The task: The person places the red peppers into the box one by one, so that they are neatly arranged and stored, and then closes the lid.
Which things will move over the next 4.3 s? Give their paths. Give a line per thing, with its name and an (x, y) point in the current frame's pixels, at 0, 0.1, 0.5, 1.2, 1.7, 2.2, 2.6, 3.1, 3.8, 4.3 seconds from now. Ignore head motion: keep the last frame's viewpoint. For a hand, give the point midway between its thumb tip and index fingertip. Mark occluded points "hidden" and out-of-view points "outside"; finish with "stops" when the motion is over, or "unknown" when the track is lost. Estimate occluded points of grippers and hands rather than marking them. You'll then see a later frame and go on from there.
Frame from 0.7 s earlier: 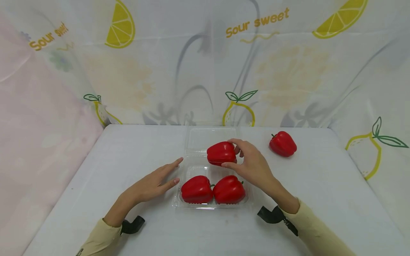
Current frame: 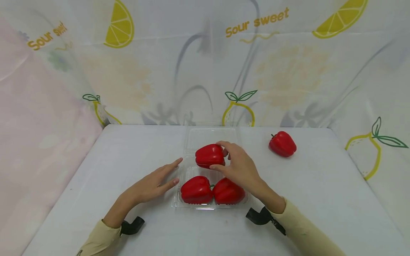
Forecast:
red bell pepper: (210, 156) (208, 157) (203, 159) (199, 164) stops
right hand: (211, 157) (209, 157) (203, 159) (198, 165) (197, 166) (196, 166) (196, 167) (202, 167) (211, 163) (221, 161)

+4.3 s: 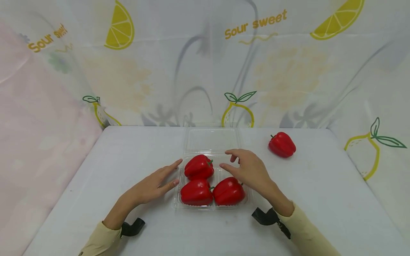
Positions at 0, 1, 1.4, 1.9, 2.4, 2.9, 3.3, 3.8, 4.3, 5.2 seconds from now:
right hand: (221, 162) (240, 158) (251, 152) (261, 146) (267, 142) (271, 142) (272, 144) (274, 145) (278, 145) (280, 146)

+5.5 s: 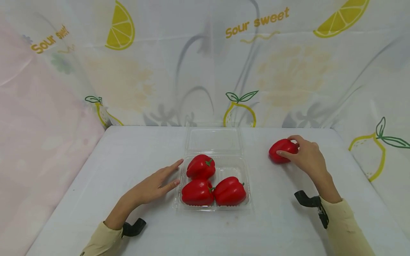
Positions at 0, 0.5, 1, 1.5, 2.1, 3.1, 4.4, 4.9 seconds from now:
red bell pepper: (283, 151) (281, 151) (278, 150) (272, 148) (262, 147) (240, 153) (227, 162) (227, 164)
right hand: (281, 147) (280, 147) (278, 147) (272, 144) (261, 143) (239, 150) (226, 160) (225, 164)

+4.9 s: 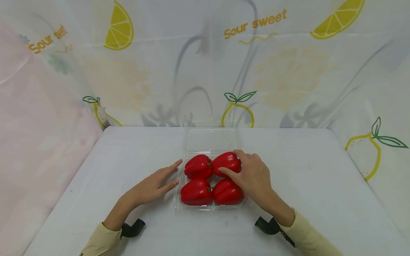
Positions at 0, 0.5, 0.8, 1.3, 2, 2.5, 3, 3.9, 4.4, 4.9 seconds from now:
clear plastic box lid: (212, 140) (212, 140) (212, 140) (212, 140) (212, 140) (212, 140) (213, 140) (214, 131) (215, 127) (214, 154)
right hand: (224, 164) (223, 166) (222, 167) (224, 166) (236, 151) (239, 147) (238, 145) (242, 143) (244, 146) (246, 157)

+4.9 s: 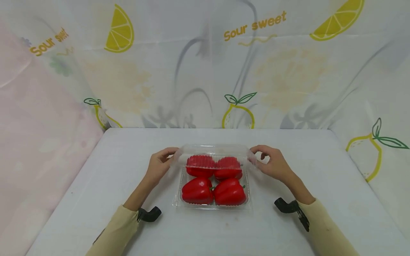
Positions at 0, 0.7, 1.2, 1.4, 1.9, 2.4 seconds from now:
clear plastic box lid: (214, 155) (213, 173) (214, 177) stops
left hand: (175, 154) (176, 168) (176, 174) (176, 176) (177, 186) (176, 187)
right hand: (247, 158) (247, 174) (245, 177) (246, 182) (245, 185) (246, 186)

